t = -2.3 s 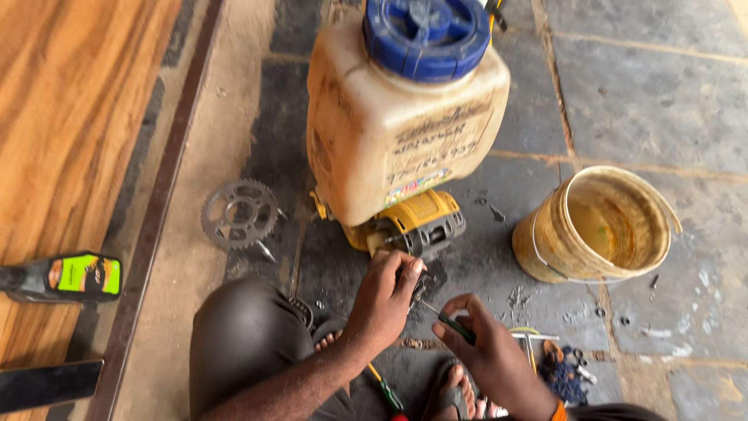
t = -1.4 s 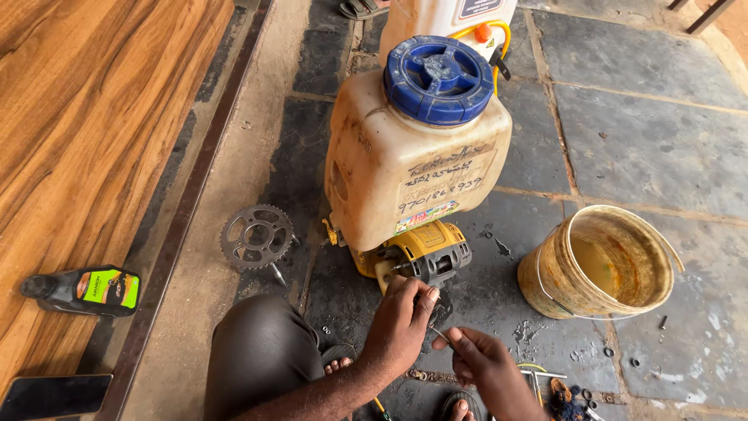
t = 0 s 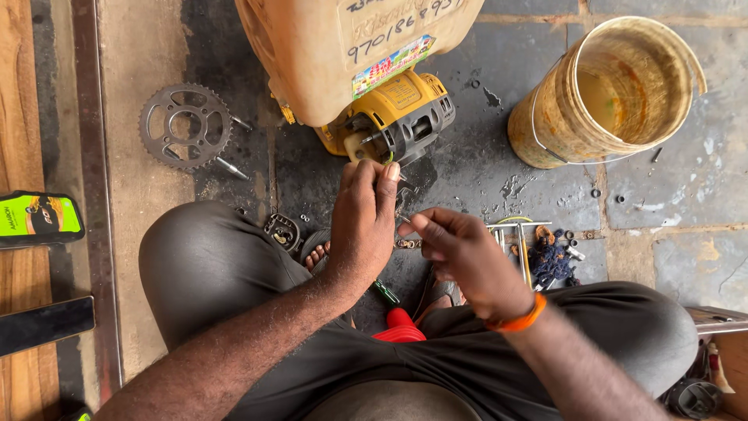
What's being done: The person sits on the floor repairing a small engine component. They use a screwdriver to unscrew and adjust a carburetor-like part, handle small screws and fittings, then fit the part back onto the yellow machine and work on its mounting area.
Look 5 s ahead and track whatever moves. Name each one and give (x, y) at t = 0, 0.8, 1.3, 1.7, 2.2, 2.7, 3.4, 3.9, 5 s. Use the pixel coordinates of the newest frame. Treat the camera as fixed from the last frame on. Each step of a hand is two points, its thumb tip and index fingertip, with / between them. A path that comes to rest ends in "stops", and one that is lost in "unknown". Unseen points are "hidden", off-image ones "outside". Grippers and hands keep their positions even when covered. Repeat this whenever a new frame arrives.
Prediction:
small metal and black carburetor: (397, 194) (436, 185) (402, 195) (376, 204) (345, 213) (338, 211) (323, 223) (323, 231) (27, 162)
short green-handled screwdriver: (408, 221) (439, 211) (425, 215) (412, 218) (395, 223) (340, 214) (329, 222) (328, 231) (256, 185)
left hand: (392, 168)/(387, 181) (431, 164)/(422, 175) (381, 176)/(371, 186) (351, 176)/(343, 186) (332, 183)/(346, 200) (327, 181)/(347, 198) (316, 190)/(334, 210) (318, 197)/(330, 219) (8, 153)/(39, 144)
right hand: (420, 219)/(407, 231) (450, 210)/(444, 215) (392, 237)/(393, 222) (362, 212)/(354, 224) (366, 238)/(374, 212) (325, 230)/(336, 190) (311, 243)/(313, 203) (311, 247)/(317, 214) (249, 189)/(260, 191)

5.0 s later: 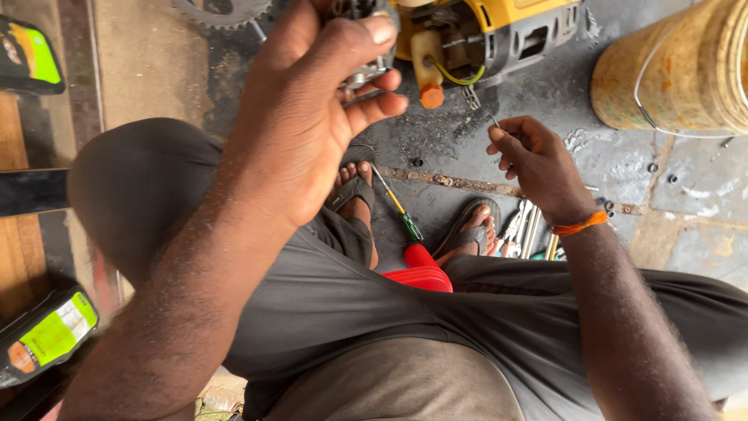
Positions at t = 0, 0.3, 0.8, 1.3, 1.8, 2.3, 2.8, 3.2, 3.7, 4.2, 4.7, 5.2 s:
small metal and black carburetor: (369, 49) (243, 130) outside outside outside outside outside outside outside outside outside outside
short green-handled screwdriver: (497, 126) (480, 190) outside outside (504, 283) outside outside outside outside (502, 315) (501, 309) (499, 303)
left hand: (373, 26)/(380, 12) (198, 98)/(255, 69) outside outside outside outside outside outside outside outside outside outside
right hand: (495, 132)/(490, 134) (470, 160)/(462, 155) outside outside (497, 276)/(513, 274) outside outside outside outside (484, 313)/(489, 311) (485, 295)/(491, 292) (481, 304)/(480, 299)

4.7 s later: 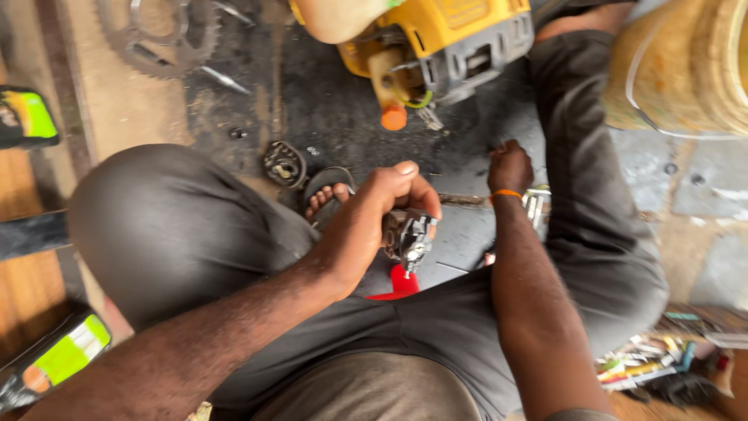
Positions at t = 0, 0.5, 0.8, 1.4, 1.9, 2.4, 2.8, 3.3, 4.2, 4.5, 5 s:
small metal and black carburetor: (408, 235) (397, 236) (394, 246) (400, 284) (400, 299) (402, 307) (392, 316) (384, 313) (387, 310) (393, 310) (402, 303)
short green-handled screwdriver: (508, 153) (501, 133) (529, 209) (450, 319) (445, 307) (445, 313) (437, 322) (426, 315) (435, 309) (435, 312) (443, 298)
left hand: (402, 167)/(431, 217) (391, 166)/(421, 215) (391, 181)/(422, 222) (396, 218)/(420, 252) (412, 232)/(423, 253) (416, 238)/(425, 265) (404, 242)/(412, 272) (388, 231)/(409, 253) (396, 236)/(412, 262) (404, 232)/(421, 261) (399, 234)/(425, 261)
right hand: (495, 151)/(501, 149) (485, 137)/(485, 135) (491, 224)/(495, 215) (409, 309)/(400, 291) (408, 317)/(402, 293) (415, 320)/(402, 304) (400, 328)/(391, 314) (390, 322)/(381, 312) (395, 315)/(390, 296) (397, 322)/(389, 305) (401, 315)/(404, 273)

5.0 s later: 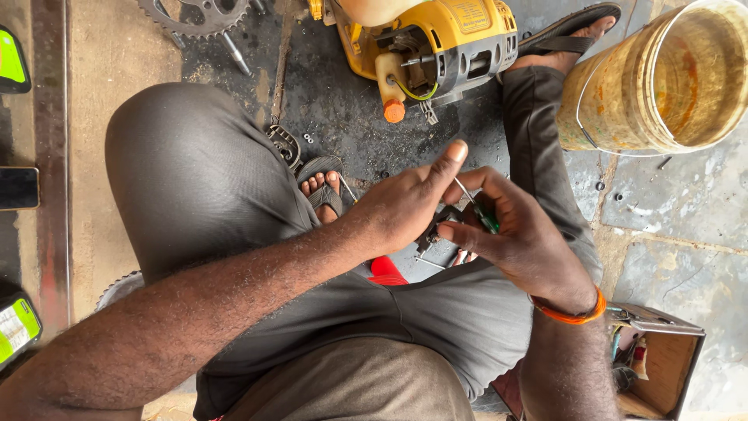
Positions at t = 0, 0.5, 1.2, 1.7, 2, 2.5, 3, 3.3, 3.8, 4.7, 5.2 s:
small metal and black carburetor: (438, 226) (451, 200) (436, 212) (434, 216) (431, 215) (432, 222) (435, 231) (442, 233) (441, 235) (442, 240) (447, 243)
short green-handled screwdriver: (482, 213) (522, 243) (511, 251) (498, 250) (486, 242) (492, 259) (495, 266) (477, 260) (493, 272) stops
left hand: (453, 147)/(449, 200) (464, 203)/(464, 193) (444, 221)/(463, 202) (442, 224)/(460, 203) (442, 235)/(464, 191) (440, 244)/(462, 203) (439, 254)/(461, 215) (441, 256)/(467, 215) (441, 256)/(466, 216) (442, 261)/(466, 220) (444, 263)/(468, 220)
right hand: (441, 233)/(444, 196) (506, 256)/(514, 224) (493, 260)/(504, 236) (482, 260)/(496, 238) (483, 248)/(493, 238) (477, 265)/(490, 253) (482, 273)/(487, 258) (482, 274)/(472, 264) (481, 277)/(481, 263) (483, 283)/(479, 270) (485, 268)/(472, 266)

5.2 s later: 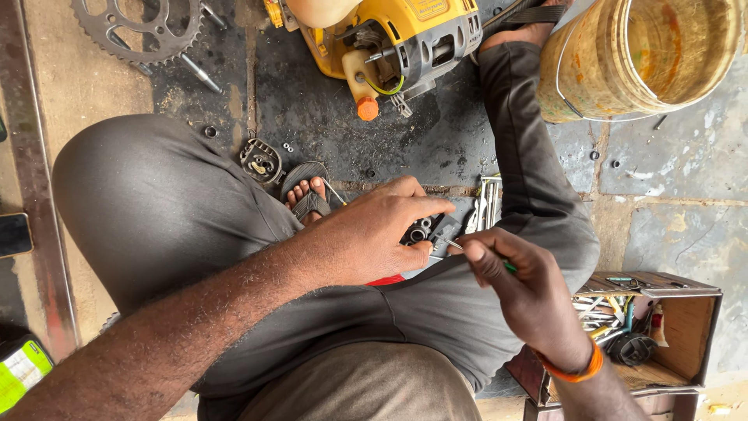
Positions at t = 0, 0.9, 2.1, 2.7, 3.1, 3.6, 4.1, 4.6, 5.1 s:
small metal and black carburetor: (428, 230) (436, 234) (444, 260) (436, 263) (440, 267) (441, 266) (442, 269) (437, 289) (409, 303)
short green-handled screwdriver: (485, 256) (475, 252) (473, 282) (469, 286) (467, 282) (456, 270) (453, 271) (432, 290) (415, 306)
left hand: (427, 252)/(448, 203) (433, 257)/(454, 208) (428, 294)/(455, 233) (427, 289)/(447, 236) (430, 290)/(445, 240) (430, 293)/(443, 244) (433, 300)/(442, 243) (430, 317)/(428, 265) (397, 331)/(395, 285)
right hand: (471, 251)/(460, 250) (470, 273)/(474, 250) (474, 287)/(465, 284) (466, 290)/(461, 279) (467, 276)/(456, 282) (465, 278)/(457, 275) (462, 284)/(463, 260) (454, 304)/(458, 284) (422, 321)/(425, 308)

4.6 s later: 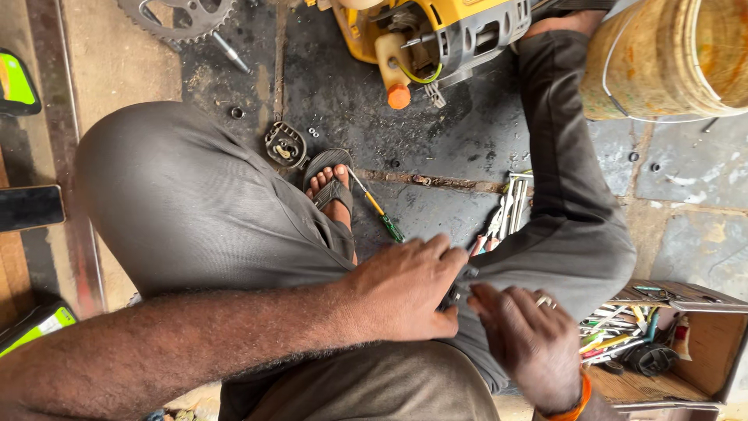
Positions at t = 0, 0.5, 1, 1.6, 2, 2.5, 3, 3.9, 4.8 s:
small metal and black carburetor: (457, 288) (426, 299) (432, 295) (434, 286) (433, 262) (436, 289) (435, 282) (428, 295) (426, 280)
short green-handled screwdriver: (452, 289) (432, 303) (452, 312) (436, 296) (499, 274) (453, 298) (461, 287) (467, 302) (491, 306)
left hand: (448, 316)/(449, 262) (412, 327)/(413, 280) (420, 324)/(419, 279) (412, 314)/(414, 276) (439, 302)/(450, 223) (427, 323)/(458, 228) (434, 325)/(457, 207) (441, 330)/(481, 214) (436, 318)/(469, 215)
right hand: (473, 305)/(479, 285) (438, 319)/(442, 306) (446, 315)/(445, 310) (441, 305)/(436, 326) (460, 290)/(481, 249) (427, 313)/(452, 259) (435, 298)/(456, 244) (449, 323)/(447, 260) (436, 310)/(465, 273)

